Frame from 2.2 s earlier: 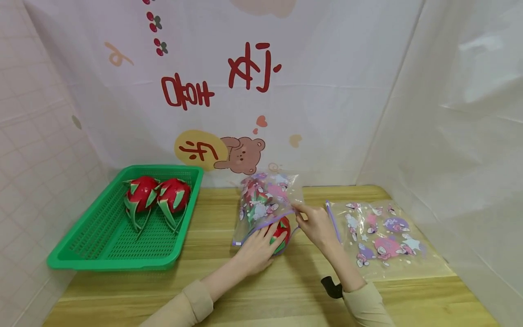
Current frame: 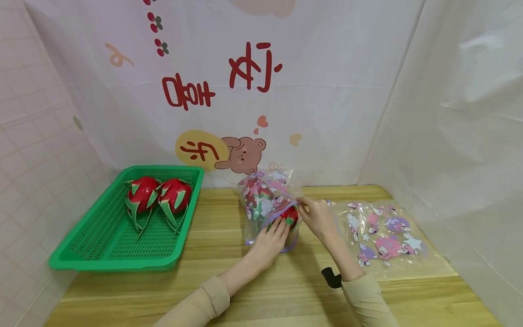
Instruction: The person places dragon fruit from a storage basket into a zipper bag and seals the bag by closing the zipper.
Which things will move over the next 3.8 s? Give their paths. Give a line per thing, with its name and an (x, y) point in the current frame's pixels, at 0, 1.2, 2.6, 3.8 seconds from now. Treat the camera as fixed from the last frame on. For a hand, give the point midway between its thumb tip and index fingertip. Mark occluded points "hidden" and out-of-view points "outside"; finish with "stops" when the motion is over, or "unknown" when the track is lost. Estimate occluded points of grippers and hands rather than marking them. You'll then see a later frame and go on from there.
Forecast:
left hand: (284, 238) (283, 233) (280, 232) (265, 249)

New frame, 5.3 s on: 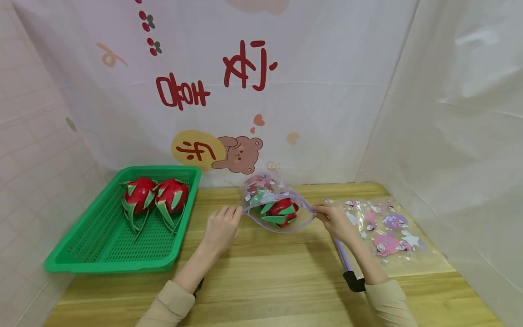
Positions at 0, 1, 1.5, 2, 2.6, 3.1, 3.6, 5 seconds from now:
left hand: (238, 215) (229, 206) (239, 208) (244, 213) (243, 215) (241, 219) (240, 220) (232, 223)
right hand: (313, 214) (321, 206) (306, 210) (246, 214) (246, 217) (256, 217) (269, 217) (315, 214)

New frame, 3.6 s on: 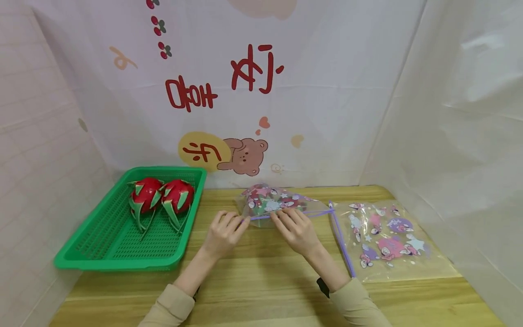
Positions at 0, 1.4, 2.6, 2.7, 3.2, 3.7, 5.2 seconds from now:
clear printed zipper bag: (279, 203) (279, 204) (271, 222) (269, 228) (267, 227) (272, 222) (302, 206)
red dragon fruit: (288, 206) (286, 208) (283, 226) (281, 227) (278, 232) (279, 227) (310, 211)
left hand: (246, 219) (238, 223) (227, 246) (223, 241) (192, 226) stops
right hand: (274, 217) (320, 215) (304, 233) (299, 234) (263, 228) (262, 223) (299, 197)

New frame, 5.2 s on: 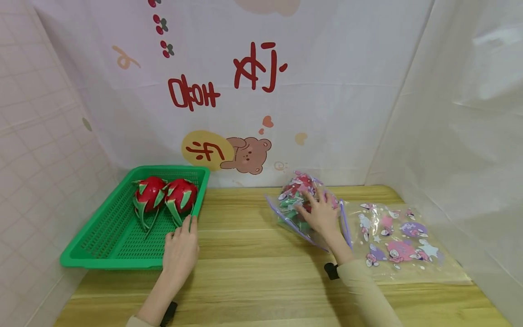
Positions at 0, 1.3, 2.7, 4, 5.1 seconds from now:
clear printed zipper bag: (400, 240) (380, 209) (275, 198) (255, 206) (251, 208)
left hand: (194, 228) (195, 229) (195, 229) (236, 232) (244, 237)
right hand: (302, 197) (362, 200) (263, 218) (254, 216) (275, 210)

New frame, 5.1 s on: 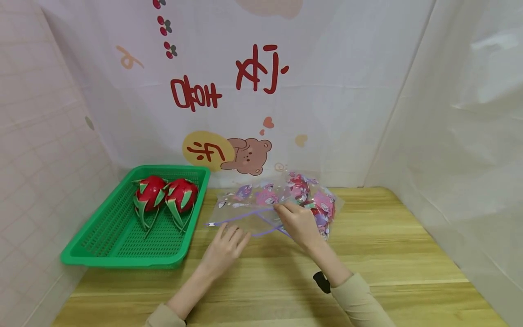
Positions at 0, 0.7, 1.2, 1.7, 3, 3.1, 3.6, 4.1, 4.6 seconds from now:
left hand: (245, 236) (240, 243) (245, 246) (242, 248) (240, 237) (238, 236) (190, 184) (186, 190) (188, 192)
right hand: (276, 210) (276, 201) (278, 197) stops

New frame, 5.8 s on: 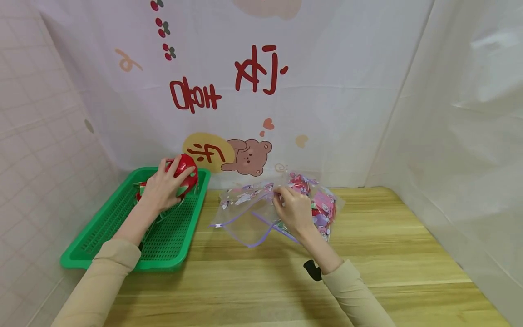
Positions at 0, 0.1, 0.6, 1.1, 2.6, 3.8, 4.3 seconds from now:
clear printed zipper bag: (250, 209) (250, 209) (248, 208) (261, 204) (245, 198) stops
red dragon fruit: (180, 177) (181, 176) (197, 189) (232, 214) (248, 232) (250, 233) (250, 236)
left hand: (186, 183) (188, 184) (207, 199) (242, 233) (258, 245) stops
right hand: (276, 194) (276, 193) (273, 193) (271, 193) (262, 203) (263, 210) (258, 209)

